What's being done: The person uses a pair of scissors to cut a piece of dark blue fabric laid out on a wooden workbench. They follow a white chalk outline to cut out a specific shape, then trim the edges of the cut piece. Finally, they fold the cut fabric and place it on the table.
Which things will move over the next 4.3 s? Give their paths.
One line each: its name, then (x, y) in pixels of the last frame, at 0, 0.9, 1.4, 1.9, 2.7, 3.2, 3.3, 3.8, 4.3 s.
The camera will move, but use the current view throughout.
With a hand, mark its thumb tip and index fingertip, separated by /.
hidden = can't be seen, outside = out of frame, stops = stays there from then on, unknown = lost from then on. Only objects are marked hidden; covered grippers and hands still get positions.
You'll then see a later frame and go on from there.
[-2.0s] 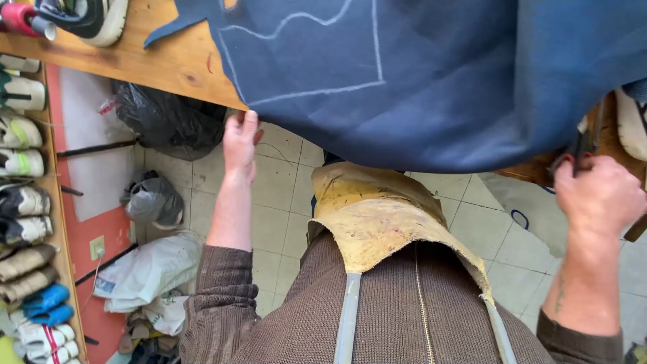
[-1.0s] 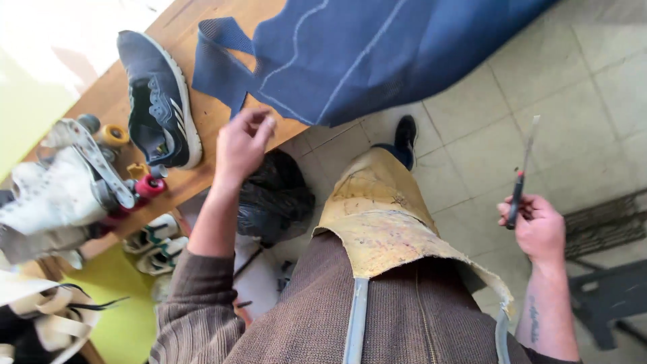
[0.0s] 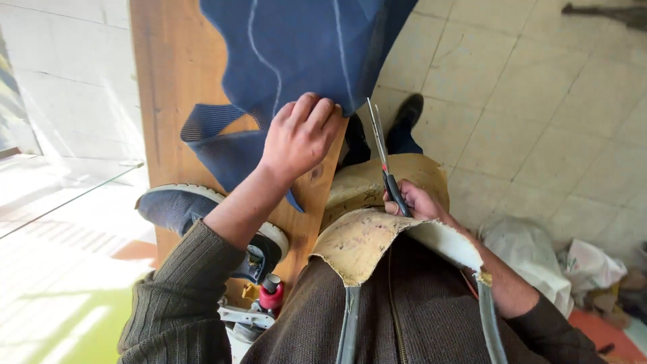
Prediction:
scissors with black and red handles: (385, 168) (358, 147) (357, 147) (356, 145) (354, 137) (354, 131) (354, 128) (355, 116) (353, 104)
dark blue fabric piece with chalk outline: (298, 45) (296, 57) (295, 59) (295, 60) (296, 55) (294, 55) (295, 54) (297, 49) (295, 44)
left hand: (336, 110)/(334, 116) (325, 118)/(333, 114) (326, 119)/(334, 115) (325, 118)/(334, 113) (325, 119)/(335, 114) (326, 122)/(335, 116) stops
right hand: (385, 211)/(385, 201) (356, 187)/(360, 188) (355, 187)/(359, 191) (355, 183)/(359, 188) (352, 178)/(358, 185) (349, 170)/(359, 179) (349, 167)/(358, 175) (349, 151)/(357, 164) (347, 135)/(355, 152)

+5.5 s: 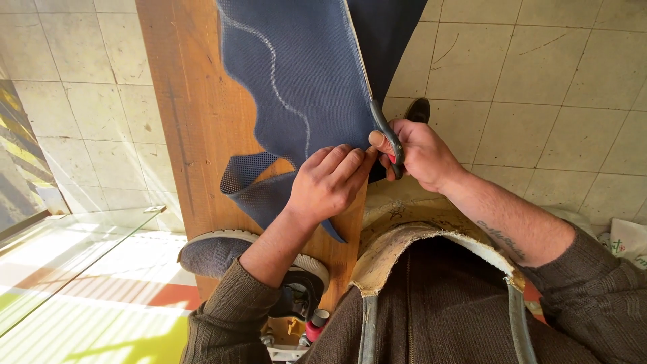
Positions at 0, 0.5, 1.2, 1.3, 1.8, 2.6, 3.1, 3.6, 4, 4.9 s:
scissors with black and red handles: (372, 99) (373, 82) (369, 66) (369, 59) (368, 49) (360, 17) (362, 28) (543, 82) outside outside
dark blue fabric piece with chalk outline: (311, 69) (314, 69) (311, 70) (312, 70) (314, 72) (316, 74) (310, 71) (321, 78) stops
left hand: (364, 163)/(368, 159) (363, 168)/(370, 160) (363, 173)/(374, 163) (364, 173)/(374, 163) (369, 174)/(374, 167) (372, 173)/(382, 167) (368, 177)/(370, 170) (367, 175)/(365, 175) (405, 162)/(404, 153) (382, 143)/(393, 138)
right hand: (369, 135)/(385, 152) (372, 119)/(385, 136) (366, 101)/(382, 119) (368, 95)/(384, 115) (362, 89)/(381, 108) (356, 56)/(380, 77) (364, 72)/(377, 94) (567, 117)/(577, 124) (638, 33)/(638, 25) outside

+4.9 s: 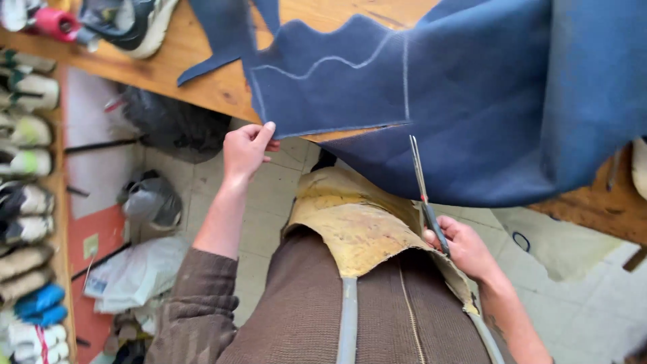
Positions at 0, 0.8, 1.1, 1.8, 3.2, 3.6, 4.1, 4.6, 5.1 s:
scissors with black and red handles: (424, 200) (431, 191) (425, 190) (419, 158) (418, 146) (417, 142) (418, 137) (419, 127) (417, 113)
left hand: (273, 126)/(275, 135) (367, 115)/(377, 124) (391, 111)/(392, 120) (399, 118)/(397, 126) (400, 119)/(400, 125) (400, 118)/(401, 124) (398, 113)/(403, 122) (399, 115)/(403, 125) (399, 120)/(402, 128)
right hand: (423, 233)/(428, 237) (431, 220)/(435, 227) (424, 219)/(426, 224) (415, 188)/(422, 196) (411, 177)/(417, 185) (409, 173)/(415, 182) (408, 166)/(415, 177) (408, 156)/(416, 168) (407, 141)/(414, 153)

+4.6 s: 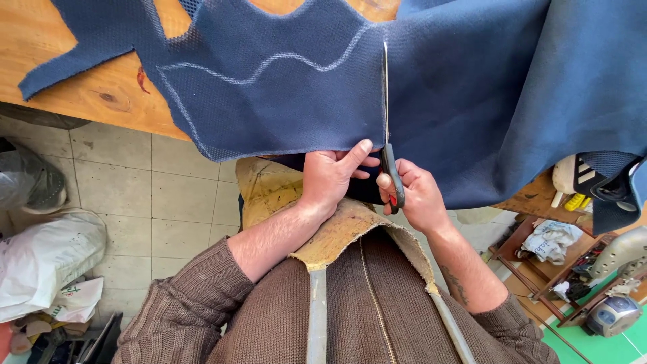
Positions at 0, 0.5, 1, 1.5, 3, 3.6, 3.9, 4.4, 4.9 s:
scissors with black and red handles: (387, 141) (388, 128) (390, 115) (389, 111) (397, 171) (329, 215) (302, 222) (269, 214) (250, 206)
dark blue fabric piece with chalk outline: (283, 96) (284, 98) (287, 101) (289, 102) (276, 106) (176, 70) (186, 106) (178, 126) (178, 147)
left hand: (372, 139)/(372, 145) (371, 142)/(371, 146) (370, 145)/(370, 155) (370, 147)/(369, 159) (225, 78)/(228, 44) (127, 169)/(103, 169) (204, 161)/(211, 150) (216, 166)/(214, 161) (224, 176)/(221, 168)
right hand: (376, 176)/(383, 187) (377, 164)/(382, 175) (380, 150)/(386, 163) (378, 146)/(388, 158) (351, 215)/(362, 202) (314, 254)/(320, 238) (297, 260)/(303, 249) (262, 248)/(270, 244) (240, 244)/(248, 236)

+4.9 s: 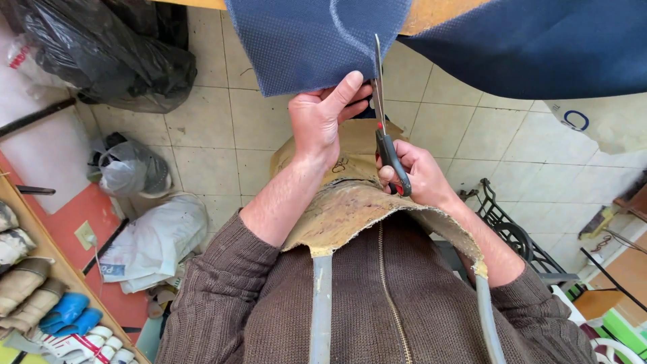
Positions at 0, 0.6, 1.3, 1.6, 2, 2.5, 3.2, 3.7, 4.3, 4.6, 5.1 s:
scissors with black and red handles: (381, 126) (383, 124) (383, 123) (382, 124) (381, 124) (382, 123) (382, 122) (389, 114) (397, 112) (399, 109) (398, 105)
dark blue fabric piece with chalk outline: (313, 35) (316, 47) (316, 49) (314, 51) (313, 51) (311, 55) (303, 57) (299, 57) stops
left hand: (359, 79)/(352, 72) (362, 81)/(360, 80) (366, 81)/(363, 82) (366, 81)/(363, 82) (364, 81)/(361, 82) (360, 80)/(357, 83) (352, 80)/(349, 84) (345, 81)/(345, 82) (343, 83)/(345, 82) (337, 81)/(334, 76) (338, 80)/(337, 80)
right hand: (375, 172)/(379, 166) (379, 165)/(381, 160) (377, 163)/(382, 160) (377, 162)/(382, 161) (376, 163)/(381, 161) (376, 164)/(381, 161) (383, 166)/(388, 158) (398, 161)/(404, 150) (414, 157)/(421, 147) (422, 155)/(429, 144) (421, 152)/(428, 142)

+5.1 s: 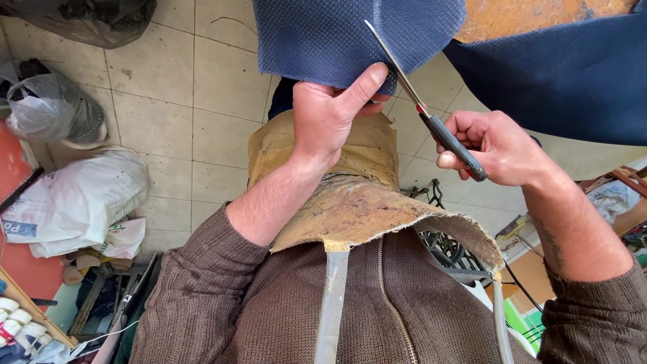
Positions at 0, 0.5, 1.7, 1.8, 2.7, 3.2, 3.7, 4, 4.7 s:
scissors with black and red handles: (422, 109) (419, 113) (413, 113) (413, 112) (410, 117) (406, 117) (406, 118) (405, 118) (400, 118)
dark blue fabric piece with chalk outline: (346, 32) (344, 29) (353, 18) (356, 19) (362, 25) (363, 27) (366, 30) stops
left hand: (381, 72)/(374, 69) (372, 68)/(361, 55) (301, 30)/(277, 6) (321, 31)/(292, 8) (369, 64)/(353, 36) (372, 66)/(355, 37) (376, 74)/(359, 46) (377, 74)/(362, 49) (393, 77)/(356, 47)
right hand: (436, 166)/(444, 155) (436, 166)/(443, 156) (427, 165)/(431, 159) (427, 165)/(432, 160) (425, 165)/(426, 159) (418, 168)/(424, 163) (417, 167)/(416, 160) (415, 168)/(418, 164) (400, 168)/(399, 158)

